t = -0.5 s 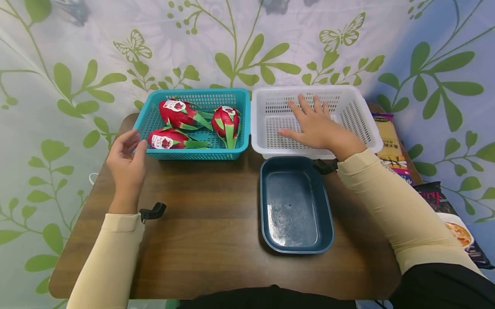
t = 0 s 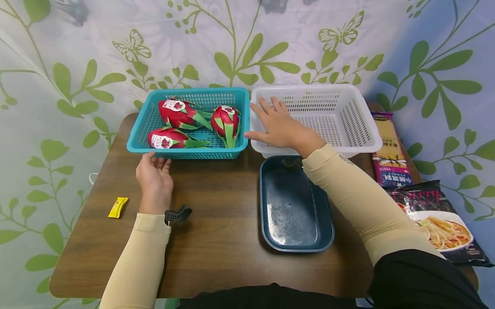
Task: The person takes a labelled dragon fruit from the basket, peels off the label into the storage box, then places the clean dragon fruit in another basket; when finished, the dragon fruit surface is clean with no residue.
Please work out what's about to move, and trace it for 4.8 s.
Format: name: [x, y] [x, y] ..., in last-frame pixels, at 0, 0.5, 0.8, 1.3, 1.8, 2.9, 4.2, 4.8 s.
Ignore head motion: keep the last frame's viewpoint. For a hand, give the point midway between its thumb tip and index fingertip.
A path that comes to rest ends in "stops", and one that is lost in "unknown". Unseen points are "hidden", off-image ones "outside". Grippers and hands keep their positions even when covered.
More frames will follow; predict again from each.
red dragon fruit: [170, 139] [170, 139] [170, 139] [170, 139] [167, 138] [172, 136] [175, 129] [182, 145]
white and red fruit label: [162, 142] [162, 142] [162, 142] [162, 142] [160, 140] [162, 134] [164, 121] [172, 138]
right hand: [252, 119] [209, 129] [192, 140] [189, 144] [189, 143] [182, 134] [192, 124] [204, 140]

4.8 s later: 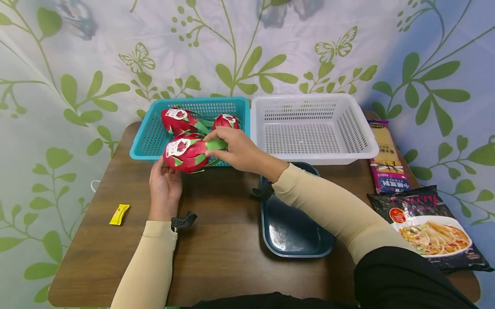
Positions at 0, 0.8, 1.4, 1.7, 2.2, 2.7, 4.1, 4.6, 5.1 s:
red dragon fruit: [187, 154] [200, 179] [209, 191] [209, 192] [213, 192] [215, 192] [218, 195] stops
white and red fruit label: [177, 148] [189, 174] [198, 187] [199, 188] [206, 182] [207, 182] [223, 184] [274, 171] [277, 186]
left hand: [164, 156] [163, 156] [161, 158] [161, 158] [174, 160] [211, 182] [217, 188] [216, 187] unknown
right hand: [208, 149] [219, 172] [225, 184] [224, 186] [233, 187] [235, 186] [233, 181] [283, 168] [285, 181]

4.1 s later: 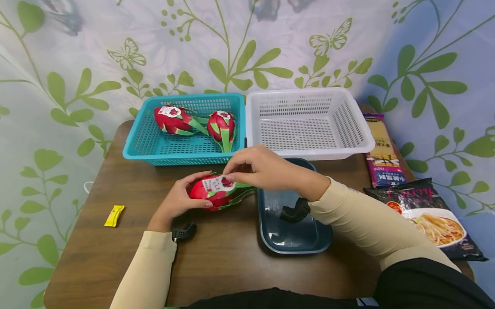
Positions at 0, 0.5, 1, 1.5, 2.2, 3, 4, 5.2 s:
red dragon fruit: [215, 194] [217, 191] [216, 191] [216, 191] [216, 192] [216, 191] [217, 192] [238, 132]
white and red fruit label: [219, 184] [270, 168] [274, 184] [275, 182] [279, 185] stops
right hand: [229, 181] [280, 165] [282, 178] [285, 175] [294, 170] [333, 154] [334, 150] [334, 150]

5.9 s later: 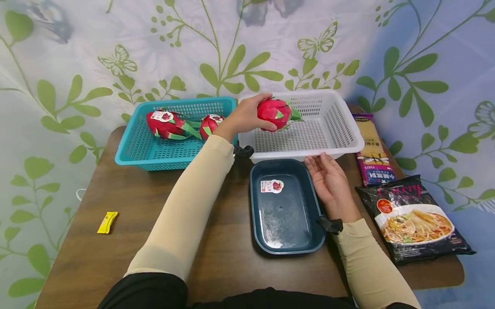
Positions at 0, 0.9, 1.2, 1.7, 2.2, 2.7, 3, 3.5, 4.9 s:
red dragon fruit: [275, 113] [275, 114] [275, 118] [272, 120] [273, 123] [268, 124] stops
left hand: [277, 111] [276, 112] [273, 115] [265, 116] [266, 117] [275, 109] [256, 99] [169, 136] [168, 161]

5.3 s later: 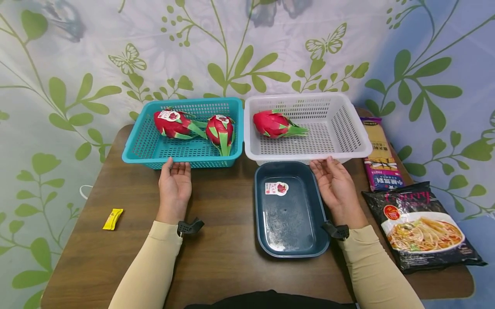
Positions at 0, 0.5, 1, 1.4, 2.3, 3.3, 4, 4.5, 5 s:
red dragon fruit: [220, 131] [220, 131] [220, 131] [220, 131] [213, 127] [208, 129] [204, 125] [195, 119] [182, 139]
white and red fruit label: [222, 119] [222, 119] [222, 119] [222, 119] [217, 117] [210, 119] [205, 114] [195, 107] [179, 121]
right hand: [330, 154] [329, 160] [305, 161] [235, 128] [216, 125] [213, 129] [213, 123] [204, 117] [196, 133]

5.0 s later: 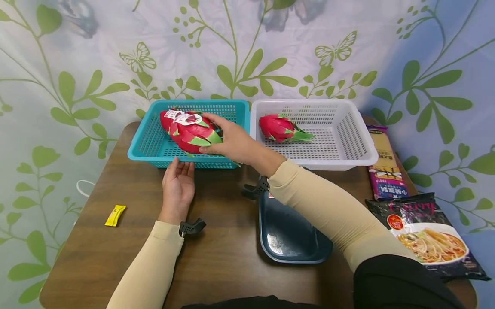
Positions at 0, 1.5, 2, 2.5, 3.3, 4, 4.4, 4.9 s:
red dragon fruit: [195, 134] [209, 196] [209, 196] [208, 196] [212, 196] [206, 196] [210, 195] [216, 193]
white and red fruit label: [188, 119] [200, 191] [199, 191] [199, 193] [206, 190] [192, 206] [214, 208] [274, 191]
left hand: [178, 159] [178, 158] [178, 158] [195, 166] [217, 194] stops
right hand: [204, 132] [217, 193] [217, 192] [218, 191] [218, 185] [205, 203] [226, 203] [282, 188]

